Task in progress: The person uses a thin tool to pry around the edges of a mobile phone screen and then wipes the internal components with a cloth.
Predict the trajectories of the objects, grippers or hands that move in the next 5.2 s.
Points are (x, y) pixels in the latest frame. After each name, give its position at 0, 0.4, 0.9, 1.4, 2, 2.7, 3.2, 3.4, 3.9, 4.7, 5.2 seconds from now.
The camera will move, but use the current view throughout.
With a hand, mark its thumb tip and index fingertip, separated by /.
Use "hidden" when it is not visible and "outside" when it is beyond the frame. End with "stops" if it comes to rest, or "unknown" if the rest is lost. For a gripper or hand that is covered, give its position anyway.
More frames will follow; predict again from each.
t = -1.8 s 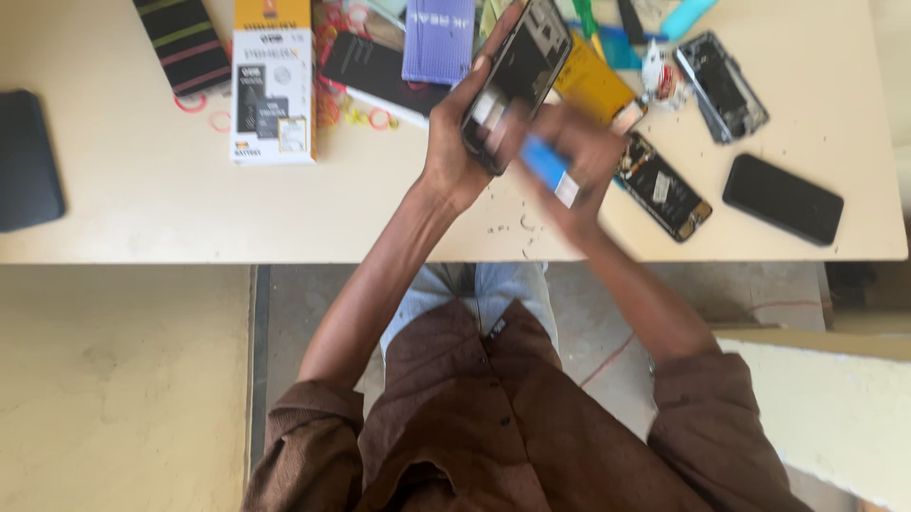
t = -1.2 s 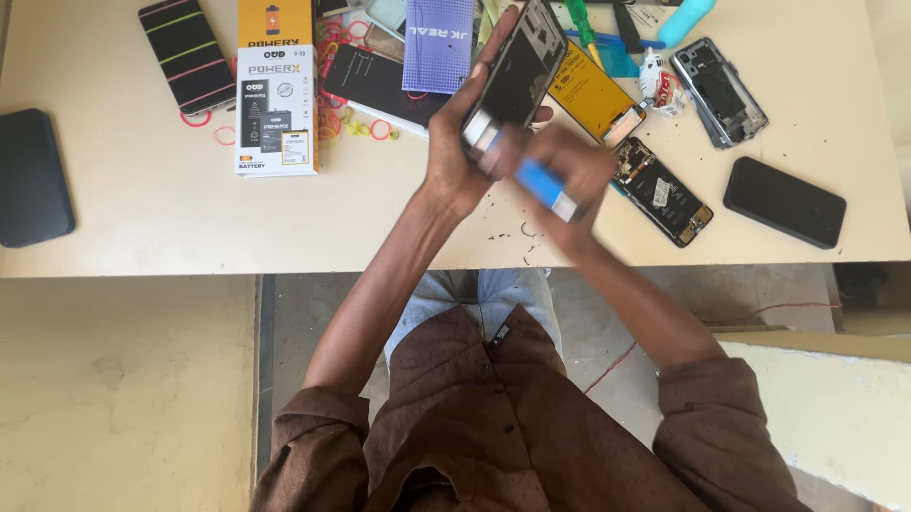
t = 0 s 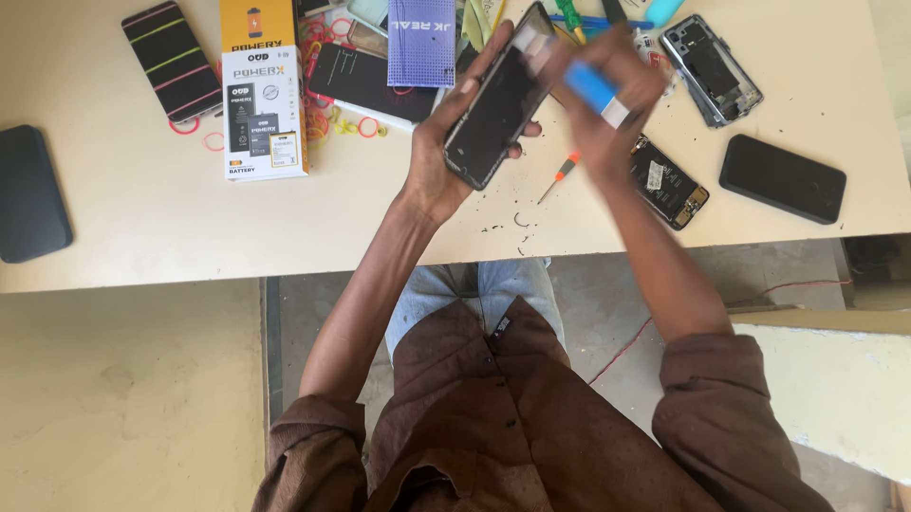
opened phone frame with black inner panel: (500, 100) (496, 102) (494, 104) (495, 107) (493, 80) (496, 93) (474, 112) (470, 92) (473, 80) (491, 102) (497, 114)
blue-handled pry tool: (585, 84) (585, 77) (590, 83) (595, 66) (509, 205) (547, 135) (541, 111) (504, 174) (502, 199) (515, 186) (589, 62)
left hand: (469, 84)/(498, 37) (466, 85)/(495, 31) (468, 90)/(504, 35) (467, 86)/(500, 33) (460, 82)/(486, 20) (463, 83)/(492, 30) (446, 94)/(472, 41) (437, 91)/(459, 32) (438, 87)/(460, 30) (451, 93)/(474, 31) (463, 104)/(490, 45)
right hand: (531, 78)/(544, 88) (534, 59)/(557, 71) (537, 60)/(553, 70) (548, 55)/(567, 63) (482, 163)/(491, 172) (500, 114)/(509, 115) (500, 81)/(515, 88) (477, 160)/(498, 170) (459, 172)/(466, 163) (472, 169)/(493, 177) (536, 57)/(559, 78)

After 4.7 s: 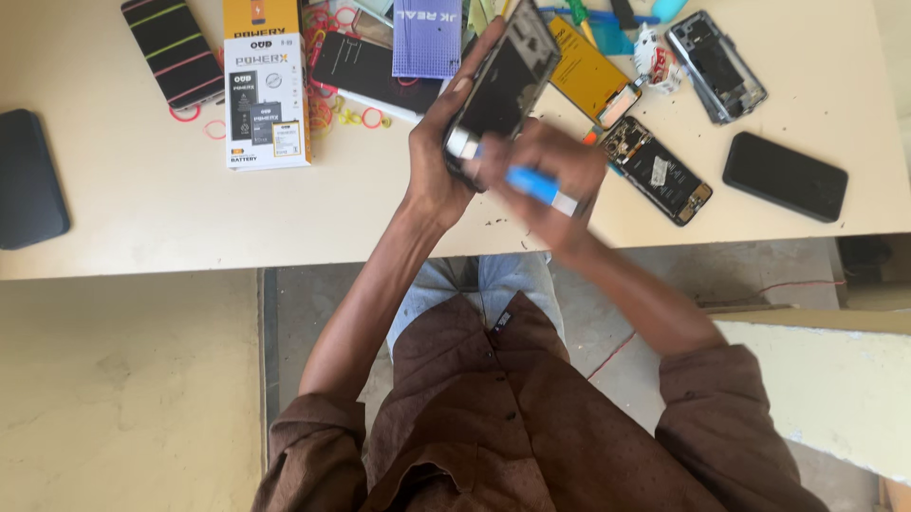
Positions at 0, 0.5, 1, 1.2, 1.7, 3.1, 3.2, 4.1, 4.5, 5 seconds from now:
opened phone frame with black inner panel: (503, 91) (508, 104) (496, 130) (486, 155) (480, 145) (489, 145) (490, 143) (477, 137) (438, 122) (422, 105)
blue-handled pry tool: (524, 179) (608, 52) (579, 83) (556, 123) (522, 141) (563, 111) (559, 118) (534, 106) stops
light green cloth: (480, 14) (480, 14) (480, 14) (480, 14) (480, 14) (480, 14) (480, 14) (480, 14) (480, 14) outside
left hand: (462, 81)/(487, 16) (474, 93)/(503, 31) (463, 131)/(492, 41) (454, 93)/(503, 65) (426, 109)/(478, 60) (435, 125)/(481, 59) (438, 135)/(475, 64) (375, 59)/(468, 9) (348, 69)/(428, 45) (339, 55)/(419, 38)
right hand: (481, 161)/(503, 170) (552, 45)/(574, 68) (535, 68)/(555, 70) (513, 105)/(532, 106) (483, 122)/(495, 120) (513, 96)/(527, 96) (519, 98)/(534, 99) (561, 97)/(540, 80) (570, 75)/(565, 65) outside

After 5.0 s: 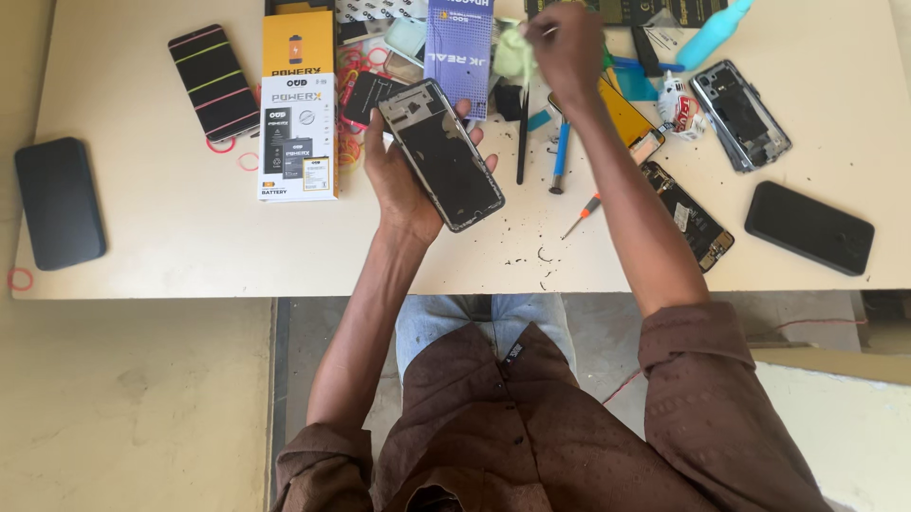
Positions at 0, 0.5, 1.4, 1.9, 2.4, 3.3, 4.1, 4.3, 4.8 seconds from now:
opened phone frame with black inner panel: (441, 155) (430, 138) (495, 123) (530, 120) (520, 124) (536, 156) (532, 174) (533, 174) (516, 159)
light green cloth: (512, 54) (500, 51) (574, 61) (593, 100) (525, 225) (555, 150) (566, 142) (561, 152) (570, 136)
white and yellow phone battery: hidden hidden (550, 125) (576, 218) stops
left hand: (363, 109)/(441, 93) (367, 96)/(437, 81) (452, 82)/(523, 82) (502, 69)/(565, 87) (483, 74)/(552, 85) (520, 106)/(567, 134) (517, 122)/(566, 147) (521, 121)/(564, 153) (491, 111)/(542, 135)
right hand: (521, 24)/(526, 27) (512, 48)/(526, 26) (624, 26)/(618, 20) (612, 49)/(616, 52) (531, 199)/(516, 204) (564, 101)/(547, 105) (559, 104)/(569, 113) (564, 92)/(569, 88) (568, 86)/(568, 83)

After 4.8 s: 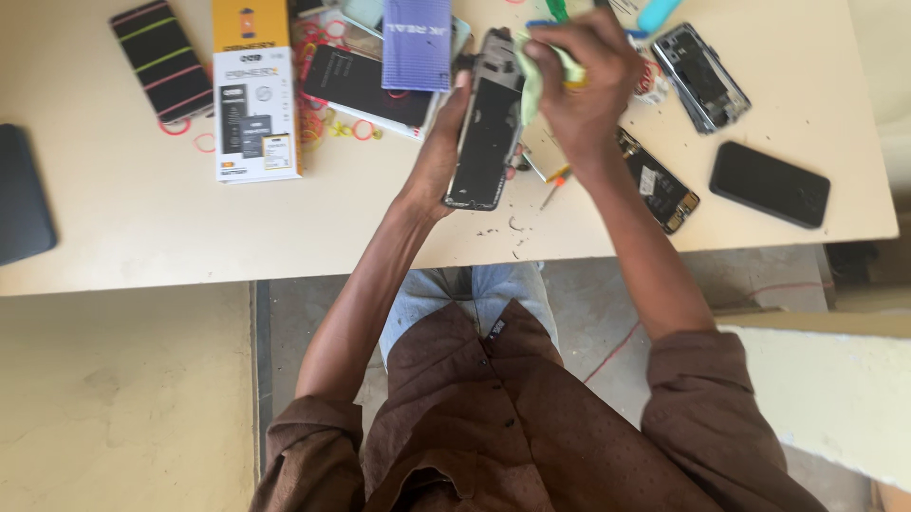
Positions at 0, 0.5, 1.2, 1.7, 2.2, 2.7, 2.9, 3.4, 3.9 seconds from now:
opened phone frame with black inner panel: (487, 122) (459, 111) (460, 107) (446, 95) (405, 82) (421, 84) (446, 88) (473, 91) (455, 129)
light green cloth: (534, 80) (506, 79) (487, 121) (468, 67) (464, 146) (438, 174) (448, 199) (430, 141) (434, 111)
left hand: (459, 70)/(512, 97) (418, 66)/(481, 86) (423, 86)/(438, 52) (403, 79)/(425, 52) (342, 74)/(405, 41) (359, 66)/(432, 42) (396, 53)/(473, 62) (437, 64)/(489, 81) (426, 75)/(476, 100)
right hand: (537, 45)/(536, 41) (514, 33)/(514, 28) (497, 103)/(496, 103) (475, 20)/(470, 21) (479, 145)/(461, 141) (459, 174)/(439, 168) (456, 188)/(442, 191) (469, 168)/(450, 185) (465, 140)/(451, 143)

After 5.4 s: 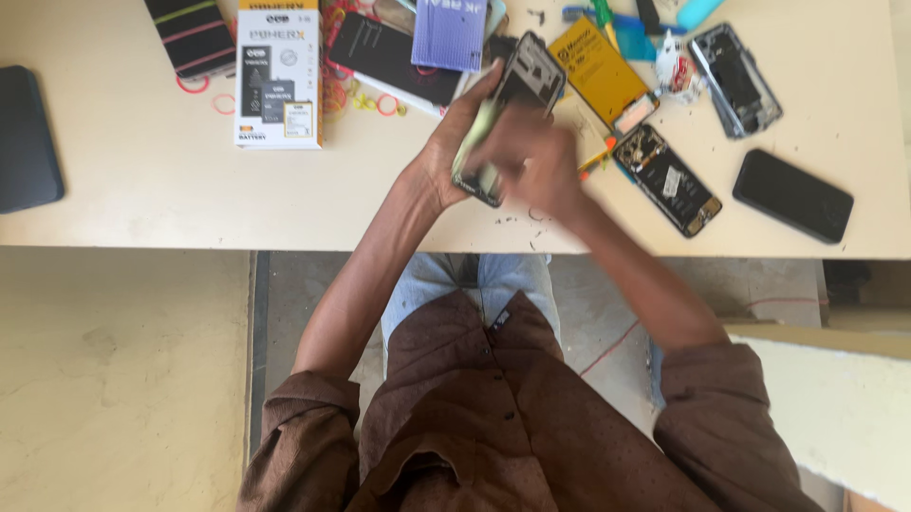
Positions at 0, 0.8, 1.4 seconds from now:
opened phone frame with black inner panel: (512, 108) (503, 125) (505, 116)
light green cloth: (475, 145) (540, 32) (549, 31)
left hand: (497, 57)/(532, 87) (496, 60)/(536, 95) (478, 65)/(523, 94)
right hand: (490, 154)/(467, 153) (555, 37)/(551, 40) (539, 36)/(545, 37)

